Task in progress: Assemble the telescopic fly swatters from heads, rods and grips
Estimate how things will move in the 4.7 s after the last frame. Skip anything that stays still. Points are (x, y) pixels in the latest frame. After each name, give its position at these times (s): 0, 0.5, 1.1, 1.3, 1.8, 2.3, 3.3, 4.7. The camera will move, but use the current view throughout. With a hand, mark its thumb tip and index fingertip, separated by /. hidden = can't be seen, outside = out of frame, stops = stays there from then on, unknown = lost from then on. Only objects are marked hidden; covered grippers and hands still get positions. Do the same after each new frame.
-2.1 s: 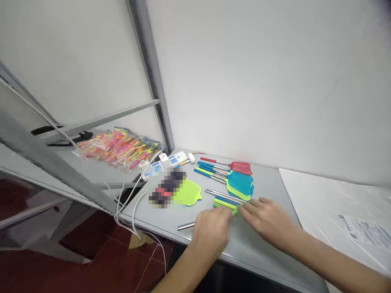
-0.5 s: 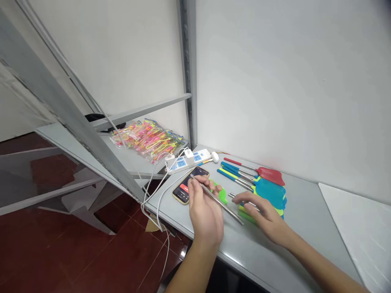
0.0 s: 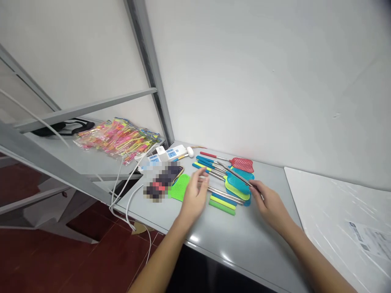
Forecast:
steel telescopic rod: (235, 174) (220, 188) hidden hidden hidden hidden hidden hidden
blue swatter head: (239, 181) (239, 181) (239, 181) (239, 181) (239, 181) (235, 175) (319, 224) (319, 218)
steel telescopic rod: hidden hidden hidden hidden (219, 166) (220, 166) (275, 194) (262, 259)
blue handle grip: hidden hidden hidden hidden (205, 161) (204, 161) (254, 177) (241, 267)
left hand: (208, 179)/(209, 171) (240, 215)/(238, 190) (238, 214)/(234, 193) (241, 220)/(233, 194) (238, 225)/(231, 198) (239, 207)/(232, 186) (239, 207)/(231, 186) (247, 258)/(231, 284)
right hand: (251, 190)/(247, 185) (238, 195)/(234, 193) (237, 196)/(234, 187) (238, 194)/(235, 188) (231, 193)/(229, 180) (233, 180)/(231, 178) (275, 199)/(275, 198) (258, 255)/(259, 254)

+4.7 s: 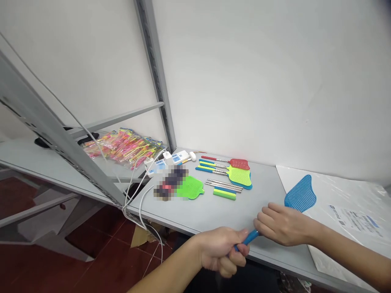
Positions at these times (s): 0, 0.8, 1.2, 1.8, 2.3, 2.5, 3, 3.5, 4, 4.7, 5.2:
blue swatter head: (301, 195) (322, 200) (310, 206) (302, 204) (303, 205) (303, 208) (284, 201) (282, 201) (299, 178) (195, 182) (189, 188)
steel telescopic rod: (261, 230) (270, 203) (261, 209) (257, 208) (257, 208) (252, 208) (236, 207) (210, 211) (198, 205) (189, 220) (194, 214)
blue handle grip: (246, 240) (229, 206) (224, 199) stops
left hand: (250, 230)/(240, 250) (235, 206)/(235, 206) (224, 198)/(227, 199) (224, 196)/(225, 196) (227, 199)/(229, 201) (247, 210)/(247, 204) (228, 211)/(229, 218) (231, 210)/(235, 213) (206, 202)/(207, 209) (208, 216)/(201, 226) (222, 224)/(209, 224)
right hand: (258, 229)/(260, 230) (275, 203)/(275, 205) (264, 208)/(265, 211) (258, 209)/(259, 209) (258, 209)/(258, 208) (259, 209)/(254, 207) (271, 202)/(257, 197) (252, 205)/(249, 209) (292, 179)/(295, 181) (200, 171)/(207, 175) (195, 187)/(199, 189)

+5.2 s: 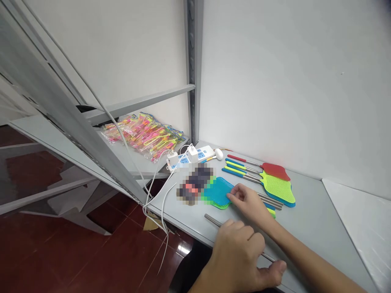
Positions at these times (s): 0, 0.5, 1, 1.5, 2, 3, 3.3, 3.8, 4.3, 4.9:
steel telescopic rod: (235, 236) (239, 235) (267, 240) (276, 222) (265, 188) hidden hidden hidden hidden hidden
lime-yellow swatter head: (278, 188) (278, 188) (278, 188) (278, 188) (278, 188) (278, 188) (275, 180) (280, 181) (342, 204) outside
steel telescopic rod: hidden hidden hidden hidden hidden (257, 172) (257, 172) (254, 174) (298, 189) (335, 274)
lime-yellow handle grip: (235, 169) (235, 169) (235, 169) (235, 169) (235, 169) (235, 169) (236, 166) (234, 170) (265, 172) (292, 255)
left hand: (278, 262)/(257, 255) (284, 265)/(256, 256) (261, 257)/(273, 267) (251, 202)/(260, 210) (258, 203)/(250, 190) (285, 217)/(269, 191) (293, 224)/(278, 194) (292, 221)/(273, 196) (289, 216)/(277, 194) (296, 257)/(281, 257)
right hand: (228, 195)/(232, 197) (229, 193)/(231, 194) (265, 236)/(257, 236) (293, 237)/(281, 236) (284, 196)/(276, 198) (275, 190)/(269, 192) (264, 179)/(261, 178) (261, 174)/(260, 177) (303, 192)/(302, 196) (318, 264)/(319, 271)

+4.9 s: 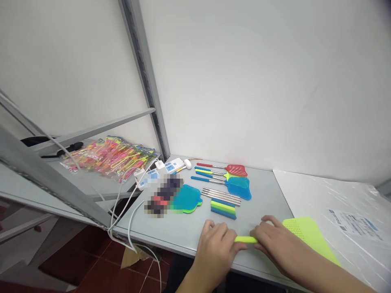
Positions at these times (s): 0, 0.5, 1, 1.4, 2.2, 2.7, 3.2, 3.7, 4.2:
lime-yellow swatter head: (309, 238) (317, 253) (349, 255) outside (348, 228) (318, 230) (322, 221) (325, 214) (303, 209)
steel telescopic rod: (263, 242) (255, 264) outside (334, 242) (287, 214) (265, 245) (346, 210) (273, 221) (263, 227)
lime-yellow handle grip: (243, 239) (234, 259) outside (309, 231) (272, 210) (250, 249) (207, 239) (232, 224) (227, 215)
left hand: (239, 238)/(231, 243) (245, 268)/(234, 271) outside (297, 230)/(298, 233) (271, 218)/(267, 215) (252, 248)/(238, 265) (223, 231)/(212, 246) (230, 225)/(231, 223) (222, 215)/(224, 216)
right hand: (257, 239)/(258, 245) (254, 262)/(258, 268) (287, 289)/(293, 286) (317, 237)/(321, 247) (281, 217)/(290, 226) (260, 245)/(268, 252) (349, 223)/(352, 225) (280, 220)/(281, 222) (268, 226)/(265, 222)

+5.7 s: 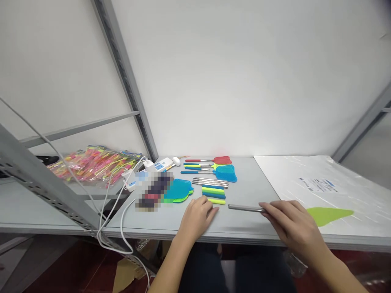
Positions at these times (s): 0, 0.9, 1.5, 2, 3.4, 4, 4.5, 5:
lime-yellow swatter head: (328, 216) (263, 261) (193, 246) (183, 236) (160, 239) (188, 213) (183, 193) (177, 189)
steel telescopic rod: (257, 210) (306, 216) (260, 240) (246, 255) (235, 248) (245, 199) (212, 187) (204, 181)
left hand: (218, 206)/(213, 214) (284, 286)/(279, 266) (216, 240)/(220, 257) (205, 243)/(208, 269) (163, 234)/(169, 256) (190, 219)/(187, 216) (188, 198)/(194, 192) (173, 202)/(179, 207)
right hand: (269, 212)/(259, 204) (295, 205)/(289, 205) (258, 221)/(251, 230) (234, 258)/(227, 251) (232, 249)/(223, 241) (235, 201)/(230, 198) (199, 196)/(191, 194) (193, 187)/(187, 189)

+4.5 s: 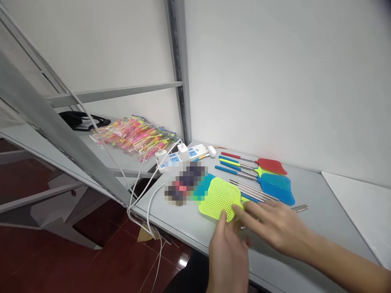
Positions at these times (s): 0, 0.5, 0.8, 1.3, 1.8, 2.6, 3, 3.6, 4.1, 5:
lime-yellow swatter head: (221, 199) (211, 187) stops
steel telescopic rod: (275, 216) (251, 193) (258, 194) outside hidden (299, 187) (251, 182) (253, 182) hidden hidden
blue fly swatter: (255, 179) (255, 179) (255, 179) (255, 179) (255, 179) (255, 179) (255, 179) (255, 179) (267, 168) (329, 188)
left hand: (227, 210)/(237, 204) (210, 213)/(215, 220) (210, 213)/(215, 217) (258, 270)/(266, 274) outside (273, 238)/(278, 238) (258, 232)/(262, 224) (258, 232)/(261, 222) (296, 247)/(281, 198) (293, 217)/(277, 183)
right hand: (250, 220)/(235, 209) (234, 195)/(224, 193) (236, 196)/(229, 194) unknown

